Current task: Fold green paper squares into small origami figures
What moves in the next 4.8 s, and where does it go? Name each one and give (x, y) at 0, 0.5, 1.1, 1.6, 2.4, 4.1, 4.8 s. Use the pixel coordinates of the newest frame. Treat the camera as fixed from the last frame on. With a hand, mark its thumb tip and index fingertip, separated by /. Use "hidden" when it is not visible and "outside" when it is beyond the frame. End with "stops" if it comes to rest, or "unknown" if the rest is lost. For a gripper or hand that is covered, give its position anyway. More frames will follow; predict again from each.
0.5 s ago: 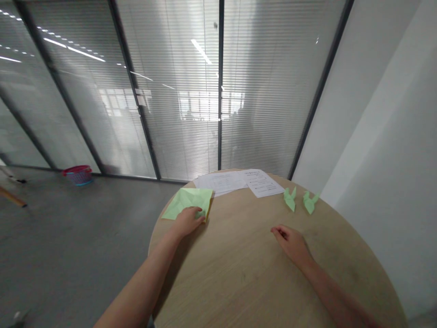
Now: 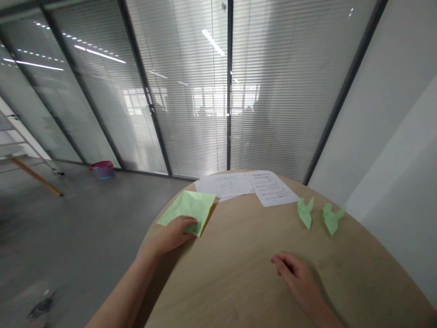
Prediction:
light green paper square: (189, 211) (185, 211) (176, 212) (175, 215) (168, 217) (255, 274) (247, 284)
left hand: (194, 235)/(199, 225) (194, 227)/(195, 230) (190, 220)/(192, 222) (188, 223)/(195, 224) (182, 208)/(187, 205) (199, 218)/(196, 214) (229, 230)/(234, 225)
right hand: (273, 257)/(275, 271) (274, 254)/(272, 262) (272, 253)/(272, 261) (271, 255)/(271, 263) (274, 256)/(270, 258) (284, 259)/(284, 237) (279, 254)/(277, 244)

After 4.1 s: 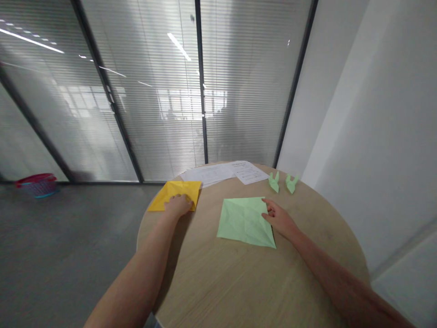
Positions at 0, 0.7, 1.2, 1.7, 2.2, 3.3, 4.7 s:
left hand: (191, 201)/(186, 200) (221, 203)/(223, 200) (221, 196)/(220, 201) (220, 203)/(220, 205) stops
right hand: (264, 214)/(262, 200) (260, 212)/(258, 207) (259, 198)/(258, 198) (256, 202)/(254, 204) stops

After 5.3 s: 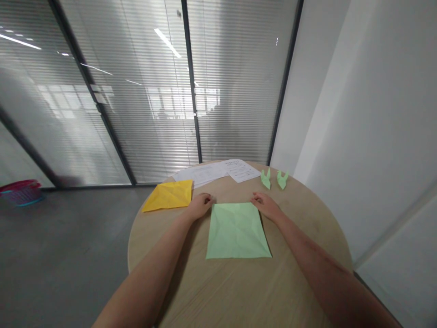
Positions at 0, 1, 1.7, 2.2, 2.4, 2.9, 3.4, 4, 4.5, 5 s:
light green paper square: (237, 229) (239, 217) (236, 203) (237, 211) (237, 212) (234, 212) (232, 206) (232, 209) (240, 218) (237, 223)
left hand: (212, 202)/(212, 204) (225, 209)/(225, 214) (220, 205)/(222, 202) (214, 201)/(219, 198) (220, 204)/(221, 198) (220, 203)/(220, 199) (217, 199)/(216, 196) (217, 199)/(217, 197) (214, 190)/(223, 200) (225, 207)/(226, 211)
right hand: (251, 199)/(253, 203) (253, 194)/(253, 194) (250, 199)/(246, 198) (253, 205)/(250, 202) (253, 202)/(248, 195) (250, 204)/(246, 193) (255, 206)/(248, 191) (254, 207)/(248, 195) (251, 200)/(248, 201) (253, 194)/(247, 202)

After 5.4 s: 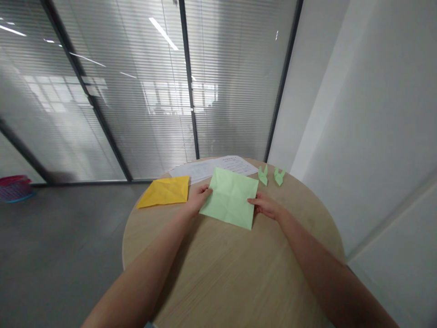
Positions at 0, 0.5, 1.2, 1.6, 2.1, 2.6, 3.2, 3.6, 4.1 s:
light green paper square: (231, 198) (233, 202) (230, 203) (229, 202) (229, 206) (230, 216) (233, 212) stops
right hand: (248, 201)/(245, 196) (252, 197)/(249, 193) (246, 204)/(242, 195) (245, 200)/(242, 201) (244, 202)/(241, 204) (241, 202)/(239, 192) (239, 207)/(234, 206) (234, 209)/(231, 200) (234, 208)/(234, 198)

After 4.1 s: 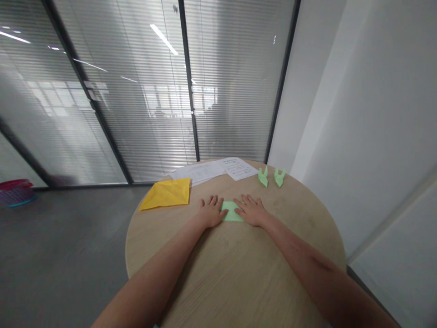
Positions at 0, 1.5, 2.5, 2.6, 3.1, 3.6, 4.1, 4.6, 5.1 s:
light green paper square: (231, 211) (231, 210) (230, 210) (230, 209) (229, 209) (230, 209) (230, 210) (233, 196) (231, 198)
right hand: (235, 209)/(234, 199) (244, 203)/(244, 194) stops

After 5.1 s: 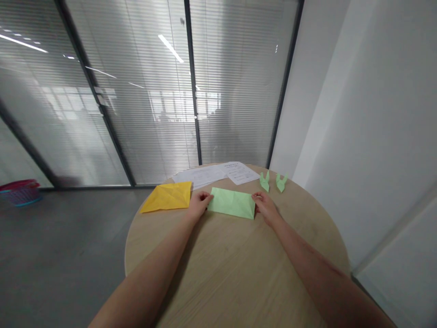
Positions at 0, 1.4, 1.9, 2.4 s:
light green paper square: (232, 202) (226, 202) (224, 205) (226, 211)
right hand: (252, 196)/(253, 197) (242, 205)/(242, 200) (241, 212)/(237, 203) (239, 212)/(237, 209)

